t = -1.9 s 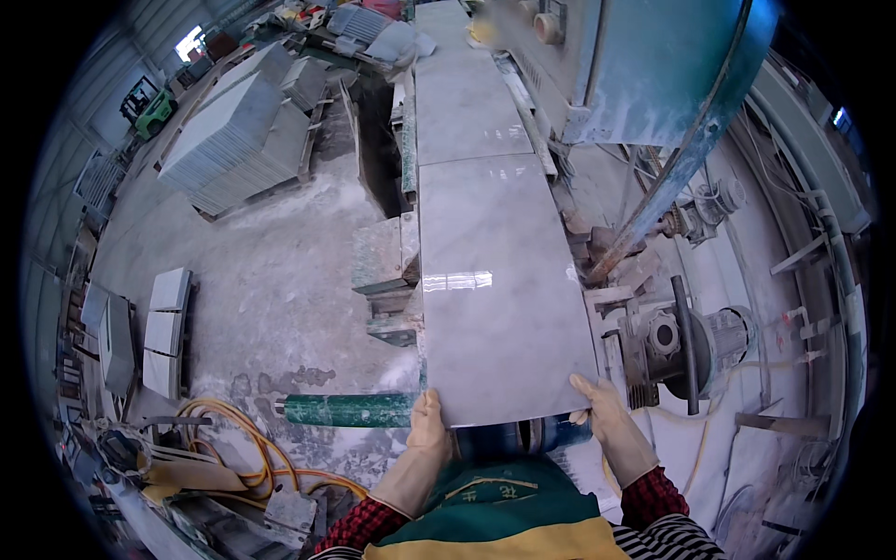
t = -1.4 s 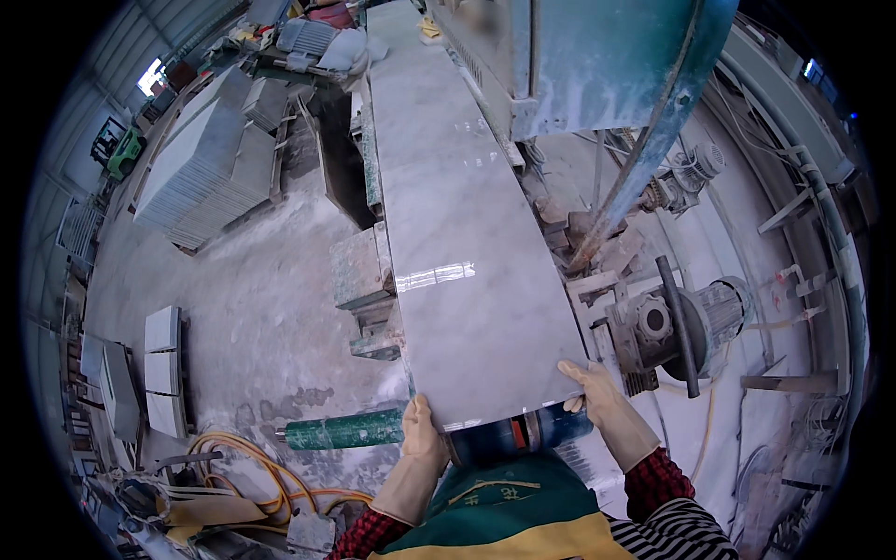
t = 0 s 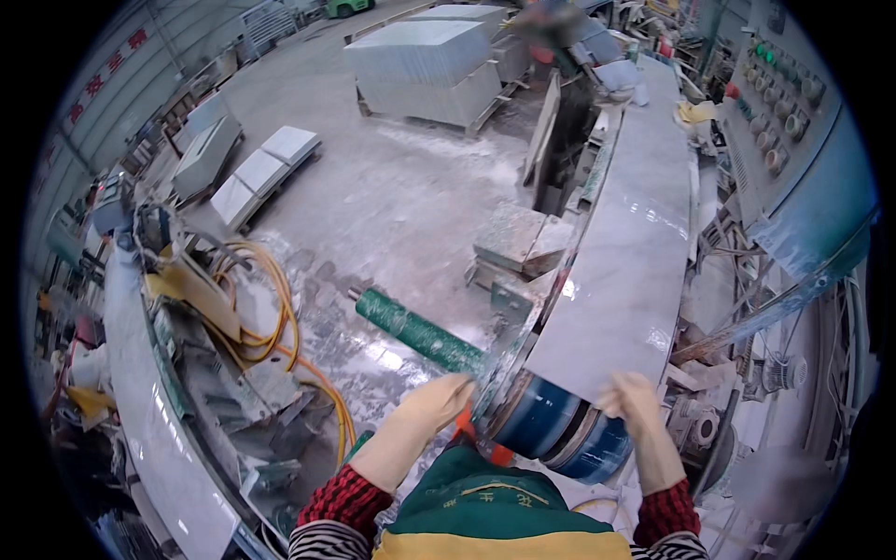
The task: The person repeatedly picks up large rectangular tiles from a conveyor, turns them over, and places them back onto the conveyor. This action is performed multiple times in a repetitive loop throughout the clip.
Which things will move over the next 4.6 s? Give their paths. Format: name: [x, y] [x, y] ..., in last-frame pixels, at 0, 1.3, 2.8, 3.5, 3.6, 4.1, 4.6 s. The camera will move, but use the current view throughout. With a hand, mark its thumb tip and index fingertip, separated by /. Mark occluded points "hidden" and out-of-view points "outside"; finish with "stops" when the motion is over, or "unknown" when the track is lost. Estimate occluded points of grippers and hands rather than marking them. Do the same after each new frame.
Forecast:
light grey polished marble tile: [182, 493] [182, 493] [214, 525] stops
left hand: [467, 388]/[464, 382] outside outside stops
right hand: [611, 373]/[602, 391] [337, 555]/[343, 549] [253, 535]/[238, 522] [253, 536]/[240, 527] stops

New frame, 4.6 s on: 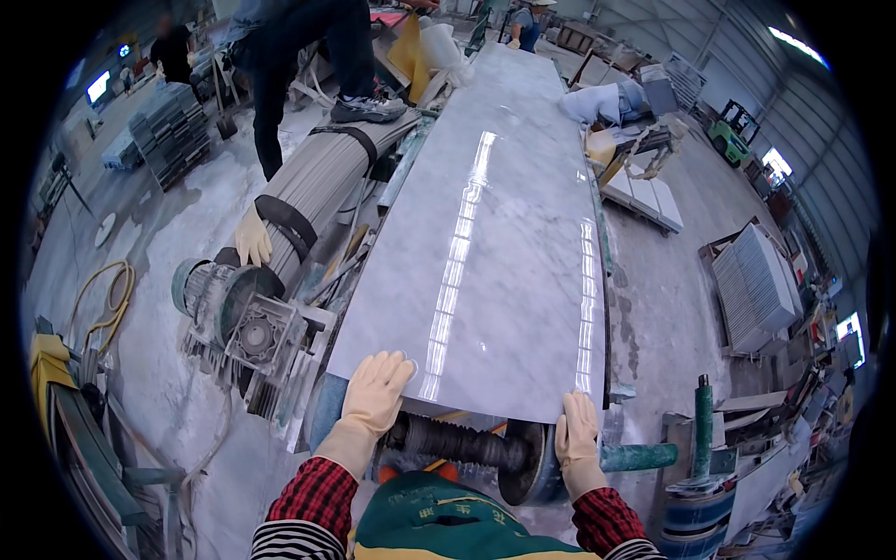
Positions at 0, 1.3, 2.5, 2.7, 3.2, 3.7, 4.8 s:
light grey polished marble tile: [479, 333] [472, 338] [471, 341] [470, 341] [468, 344] [467, 348] [524, 370]
left hand: [397, 394]/[410, 365] [400, 397]/[407, 372] [400, 407]/[406, 382] [400, 408]/[405, 383] [399, 410]/[404, 386] [398, 412]/[403, 389] [425, 415]/[455, 390]
right hand: [565, 416]/[569, 398] [567, 422]/[569, 403] [567, 428]/[569, 409] [567, 429]/[569, 410] [566, 433]/[569, 413] [565, 436]/[569, 414] [548, 470]/[554, 462]

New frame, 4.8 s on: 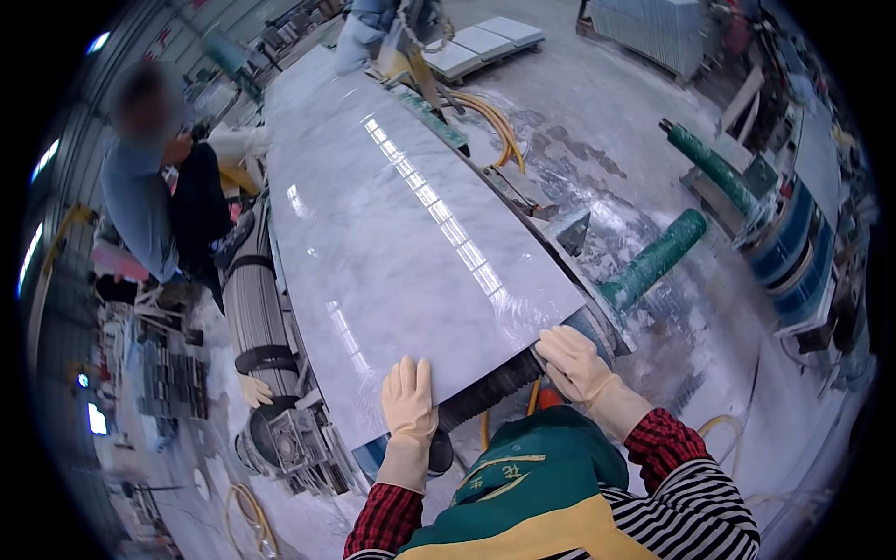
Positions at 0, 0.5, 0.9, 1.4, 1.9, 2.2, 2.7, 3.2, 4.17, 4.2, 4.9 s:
light grey polished marble tile: [420, 315] [427, 285] [403, 279] [413, 284] [436, 282] [411, 309] [406, 313] [396, 284] [377, 341] [385, 341] [401, 348]
left hand: [430, 397]/[425, 362] [376, 406]/[391, 358] [349, 412]/[363, 356] [353, 416]/[368, 358] [375, 404]/[390, 354] [399, 403]/[402, 366] [417, 458]/[411, 441] [420, 454]/[413, 439] [386, 446]/[370, 408] [384, 441]/[375, 405] [393, 412]/[404, 395]
right hand: [552, 359]/[546, 350] [555, 380]/[547, 361] [553, 389]/[543, 367] [551, 388]/[545, 364] [421, 400]/[417, 381] [429, 379]/[423, 383] [487, 318]/[489, 324] [502, 292]/[496, 302] [502, 310]/[502, 325] [507, 313]/[508, 329] [508, 330]/[513, 358]

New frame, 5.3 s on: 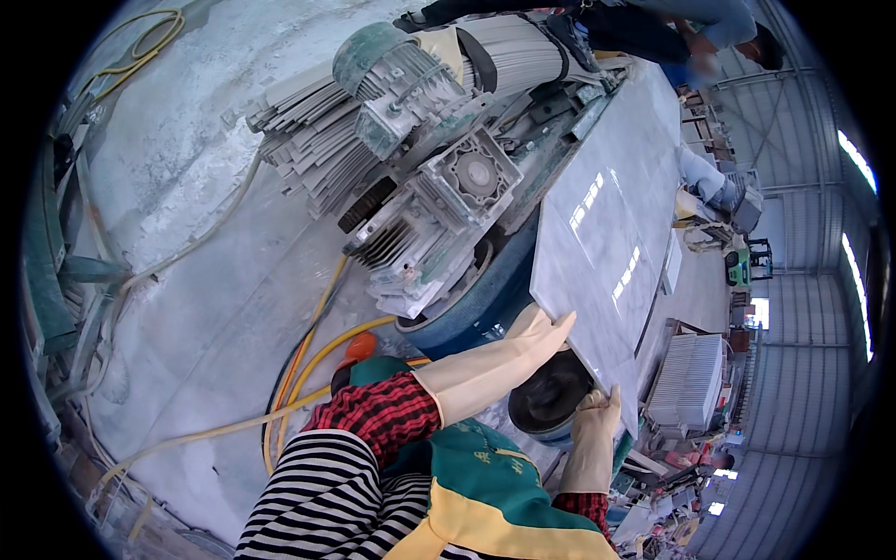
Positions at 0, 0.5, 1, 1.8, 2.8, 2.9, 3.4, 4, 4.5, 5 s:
light grey polished marble tile: [595, 297] [572, 312] [548, 326] [566, 344] [553, 338] [552, 340] [533, 317] [532, 347] [527, 360] [548, 391]
left hand: [572, 315]/[565, 310] [535, 331]/[530, 319] [519, 378]/[503, 370] [529, 369]/[520, 380] [512, 360]/[506, 383] [513, 362]/[505, 385] [473, 337]/[459, 351] [455, 361]/[450, 366] [539, 268]/[546, 244] [545, 285]/[519, 266]
right hand: [620, 384]/[603, 391] [586, 389]/[571, 397] [537, 389]/[517, 386] [561, 441]/[559, 431] [571, 459]/[574, 456] [567, 462]/[571, 460] [535, 422]/[518, 405] [509, 402]/[494, 394] [500, 414]/[474, 405] [526, 443]/[507, 435]

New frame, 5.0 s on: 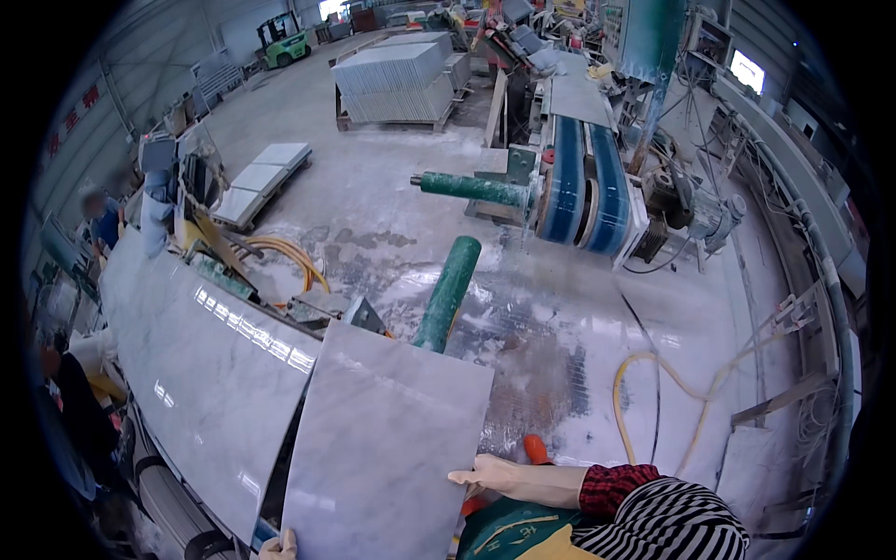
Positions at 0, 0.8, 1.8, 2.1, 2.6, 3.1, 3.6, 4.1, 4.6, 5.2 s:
light grey polished marble tile: [386, 448] [563, 252] [583, 235] [587, 214] [587, 174] [587, 145] [583, 135] stops
left hand: [287, 530]/[290, 534] [499, 288]/[486, 309] [521, 301]/[530, 312] [534, 265]/[542, 273] [538, 208]/[543, 219] [538, 177]/[543, 187] [543, 163]/[548, 173] [540, 167]/[545, 173] [541, 166]/[542, 174] [551, 165]/[546, 153]
right hand: [448, 474]/[451, 480] [601, 229]/[602, 243] [637, 333]/[625, 349] [648, 295]/[636, 309] [633, 243]/[627, 254] [621, 209]/[612, 210] [621, 197]/[612, 205] [617, 197]/[609, 203] [614, 195]/[605, 210] [616, 185]/[616, 202]

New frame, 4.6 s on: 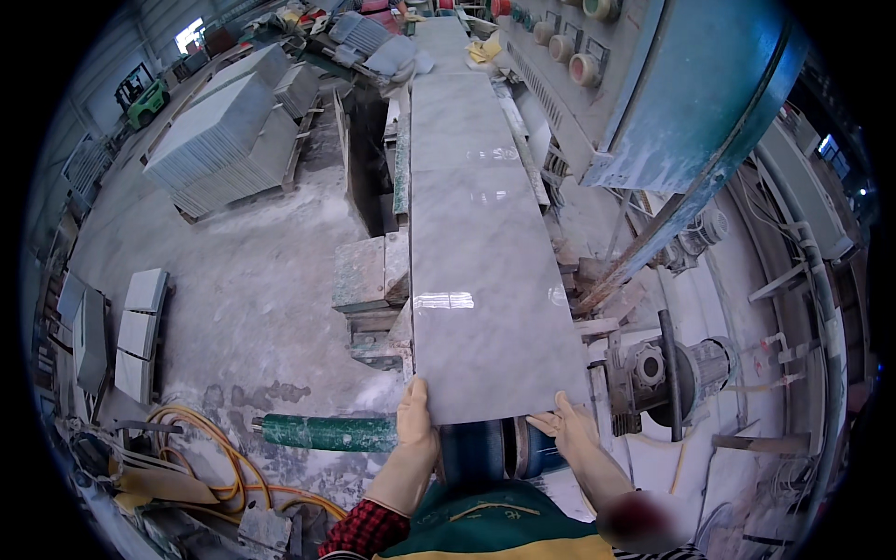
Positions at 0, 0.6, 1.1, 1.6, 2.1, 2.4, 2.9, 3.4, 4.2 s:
light grey polished marble tile: [487, 280] [479, 309] [479, 309] [479, 309] [479, 309] [479, 309] hidden hidden hidden
left hand: [424, 377]/[431, 372] [439, 414]/[425, 384] outside/[383, 558] outside outside outside outside outside outside
right hand: [562, 390]/[547, 400] [565, 373]/[566, 402] [414, 516]/[441, 525] outside outside outside outside outside outside

